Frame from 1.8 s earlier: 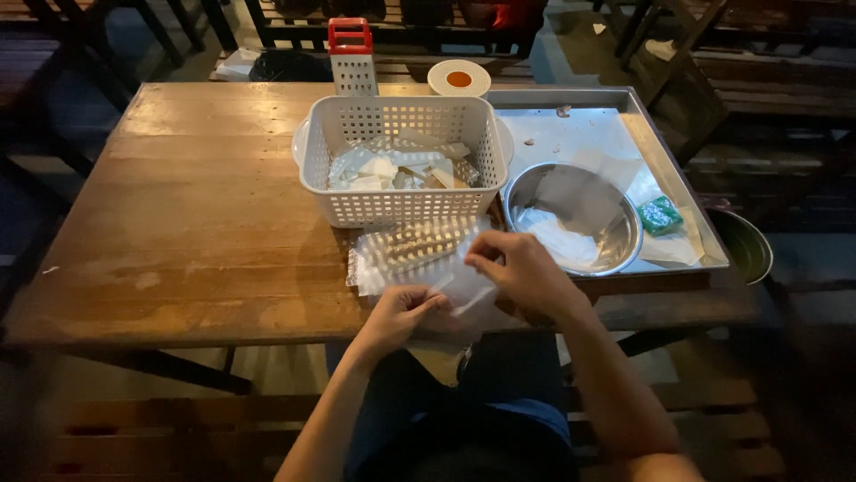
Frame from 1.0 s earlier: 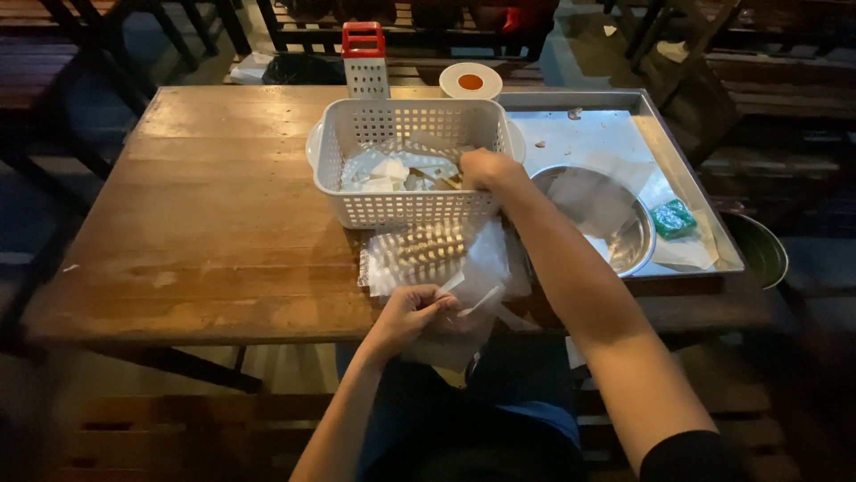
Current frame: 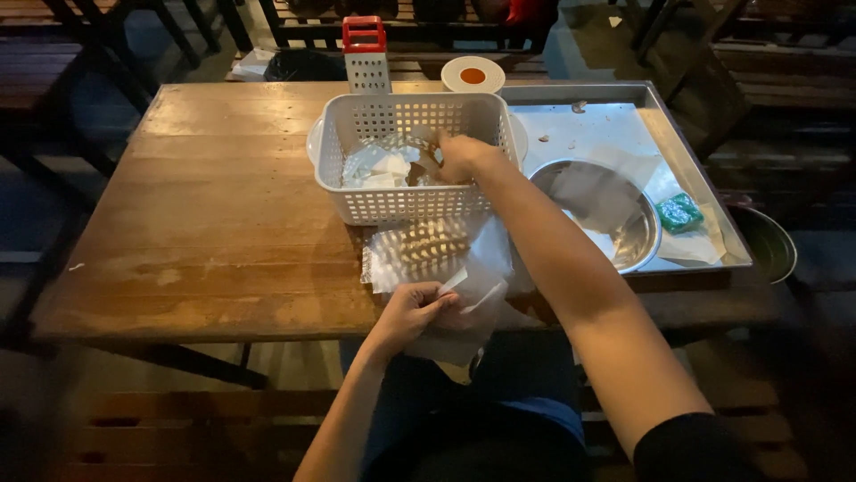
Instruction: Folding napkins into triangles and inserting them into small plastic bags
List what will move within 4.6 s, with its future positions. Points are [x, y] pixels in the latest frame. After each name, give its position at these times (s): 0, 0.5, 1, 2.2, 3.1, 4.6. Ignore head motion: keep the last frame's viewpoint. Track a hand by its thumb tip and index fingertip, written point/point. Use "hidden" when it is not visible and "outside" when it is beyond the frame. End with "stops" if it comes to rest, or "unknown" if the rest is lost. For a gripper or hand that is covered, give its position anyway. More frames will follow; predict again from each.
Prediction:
brown triangular folded napkin: [435, 161] [469, 154] [491, 191] [488, 287] [474, 288] [451, 334]
right hand: [437, 173]/[438, 140] [461, 136]/[461, 131] [510, 196]/[522, 169] [508, 277]/[502, 264] [497, 260]/[496, 248] [484, 282]/[484, 287]

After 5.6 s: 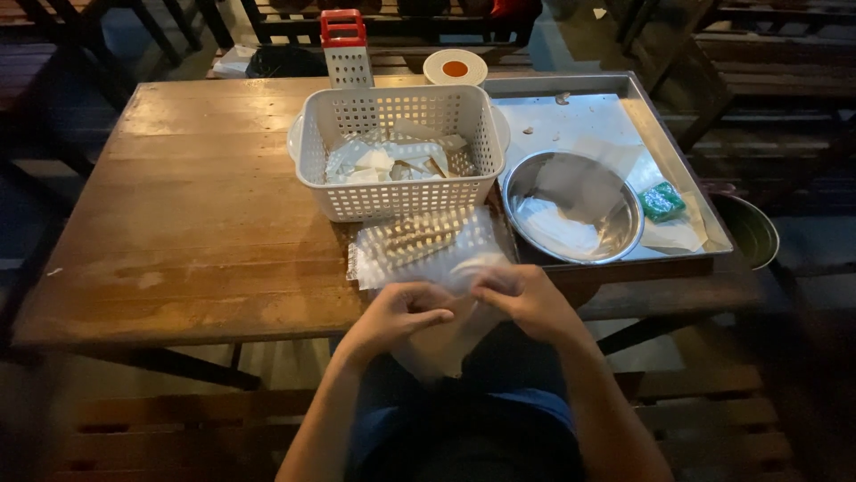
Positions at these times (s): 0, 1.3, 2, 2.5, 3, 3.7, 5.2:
small clear plastic bag: [444, 321] [450, 255] [420, 248] stops
brown triangular folded napkin: [435, 337] [417, 242] stops
small clear plastic bag: hidden hidden [547, 228] [513, 244] [462, 280] [454, 308] [448, 286]
left hand: [446, 318]/[450, 304] [462, 274]/[459, 233] [467, 279]/[453, 229] [443, 248]/[480, 257] [442, 297]/[452, 270] [444, 298]/[448, 299] [431, 286]/[435, 290]
right hand: [477, 294]/[473, 290] [584, 229]/[586, 225] [562, 228]/[564, 225] [487, 293]/[487, 286] [508, 294]/[491, 327] [466, 288]/[468, 296] [446, 157]/[451, 141]

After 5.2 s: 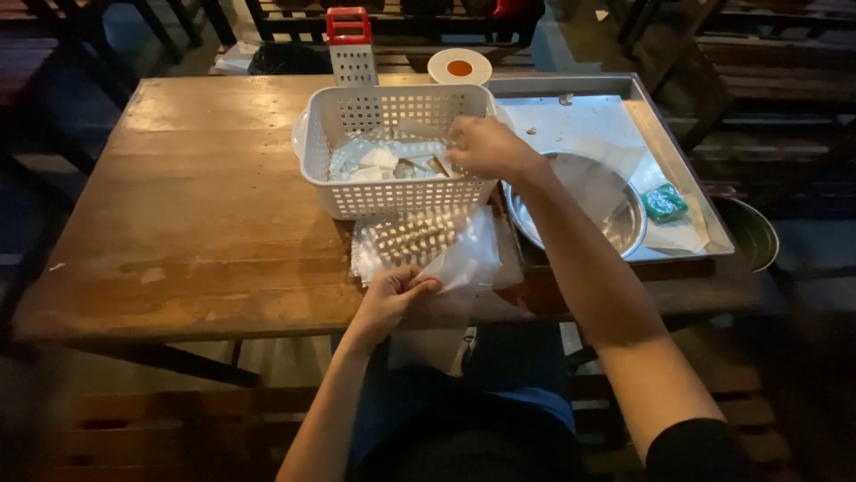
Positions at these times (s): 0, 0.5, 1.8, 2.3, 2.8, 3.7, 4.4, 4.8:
small clear plastic bag: [451, 284] [446, 287] [443, 297] [440, 304] [440, 303] [441, 296] [441, 295] [442, 284]
brown triangular folded napkin: [440, 166] [441, 171] [463, 239] [465, 267] [462, 273] [443, 291] [438, 295] [434, 297]
right hand: [450, 154]/[455, 138] [440, 165]/[454, 154] [486, 243]/[475, 218] [484, 260]/[477, 248] [482, 258]/[476, 248] [451, 267]/[454, 259] [455, 263]/[461, 258] [466, 254]/[461, 250]

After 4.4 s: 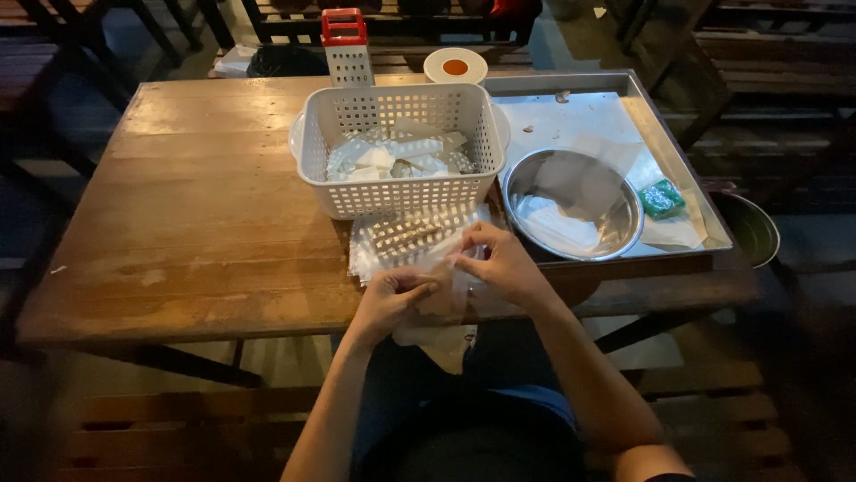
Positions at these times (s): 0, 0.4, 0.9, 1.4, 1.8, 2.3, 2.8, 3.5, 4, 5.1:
small clear plastic bag: [439, 295] [440, 283] [448, 286] [448, 294] [435, 267] [430, 242] [429, 247] [426, 242] stops
brown triangular folded napkin: [436, 295] [432, 296] [432, 301] [433, 309] [429, 263] [421, 228] [418, 228] [412, 221] stops
left hand: [434, 288]/[437, 282] [432, 286]/[436, 278] [435, 292]/[438, 286] [436, 298]/[439, 291] [395, 268]/[390, 243] [375, 232]/[363, 215] [375, 229]/[362, 214] [377, 223]/[365, 211] [374, 232]/[358, 220] [357, 228]/[344, 209]
right hand: [452, 262]/[458, 256] [463, 252]/[458, 249] [505, 227]/[507, 226] [468, 308]/[453, 296] [475, 275]/[458, 262] [470, 261]/[463, 240] [475, 265]/[471, 246] [481, 265]/[482, 245] [576, 220]/[579, 207] [583, 192]/[581, 190]

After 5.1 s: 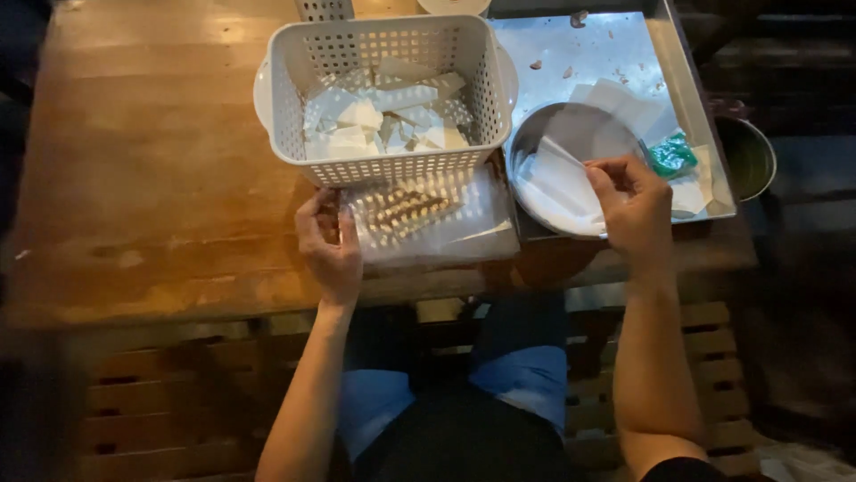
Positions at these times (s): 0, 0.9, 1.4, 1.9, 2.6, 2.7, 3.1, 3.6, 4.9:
small clear plastic bag: [562, 181] [456, 236] [438, 254] [436, 264] [428, 269] [425, 269] [422, 267] [423, 266] [437, 253]
brown triangular folded napkin: hidden hidden hidden hidden hidden hidden [383, 140] [392, 108] [471, 168]
left hand: [347, 213]/[330, 191] [445, 256]/[449, 228] [430, 238]/[434, 238] [425, 243]/[427, 240] [406, 253]/[411, 250] stops
right hand: [594, 174]/[592, 169] [489, 228]/[470, 220] [464, 226]/[459, 239] [456, 235]/[459, 229] [430, 115]/[424, 107] [410, 123]/[403, 122] [375, 124]/[374, 133] [401, 96]/[405, 99] [501, 198]/[504, 171]

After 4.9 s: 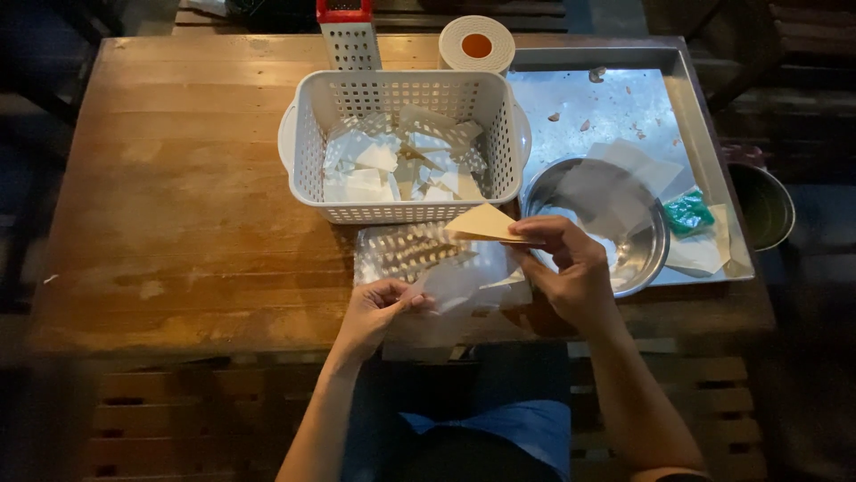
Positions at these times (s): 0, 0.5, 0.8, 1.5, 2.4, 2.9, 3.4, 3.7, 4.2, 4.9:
small clear plastic bag: [448, 300] [447, 303] [447, 303] [442, 308] [446, 306] [447, 307] [444, 312] [440, 318] [444, 303] [452, 292]
brown triangular folded napkin: [487, 225] [477, 240] [469, 250] [458, 259] [481, 242] [464, 253] [470, 267] [468, 290] [447, 301] [441, 311]
left hand: [417, 299]/[424, 297] [418, 296]/[425, 293] [419, 295]/[425, 296] [424, 296]/[431, 298] [423, 299]/[430, 294] [427, 302]/[434, 297] [423, 297]/[430, 293] [426, 296]/[433, 288] [439, 288]/[444, 280] [442, 294]/[446, 283]
right hand: [515, 256]/[520, 231] [522, 249]/[529, 244] [508, 259]/[516, 252] [498, 268]/[499, 257] [522, 257]/[521, 242] [506, 266]/[506, 254] [509, 270]/[507, 256] [501, 279]/[493, 264] [472, 283]/[473, 278] [466, 275]/[467, 273]

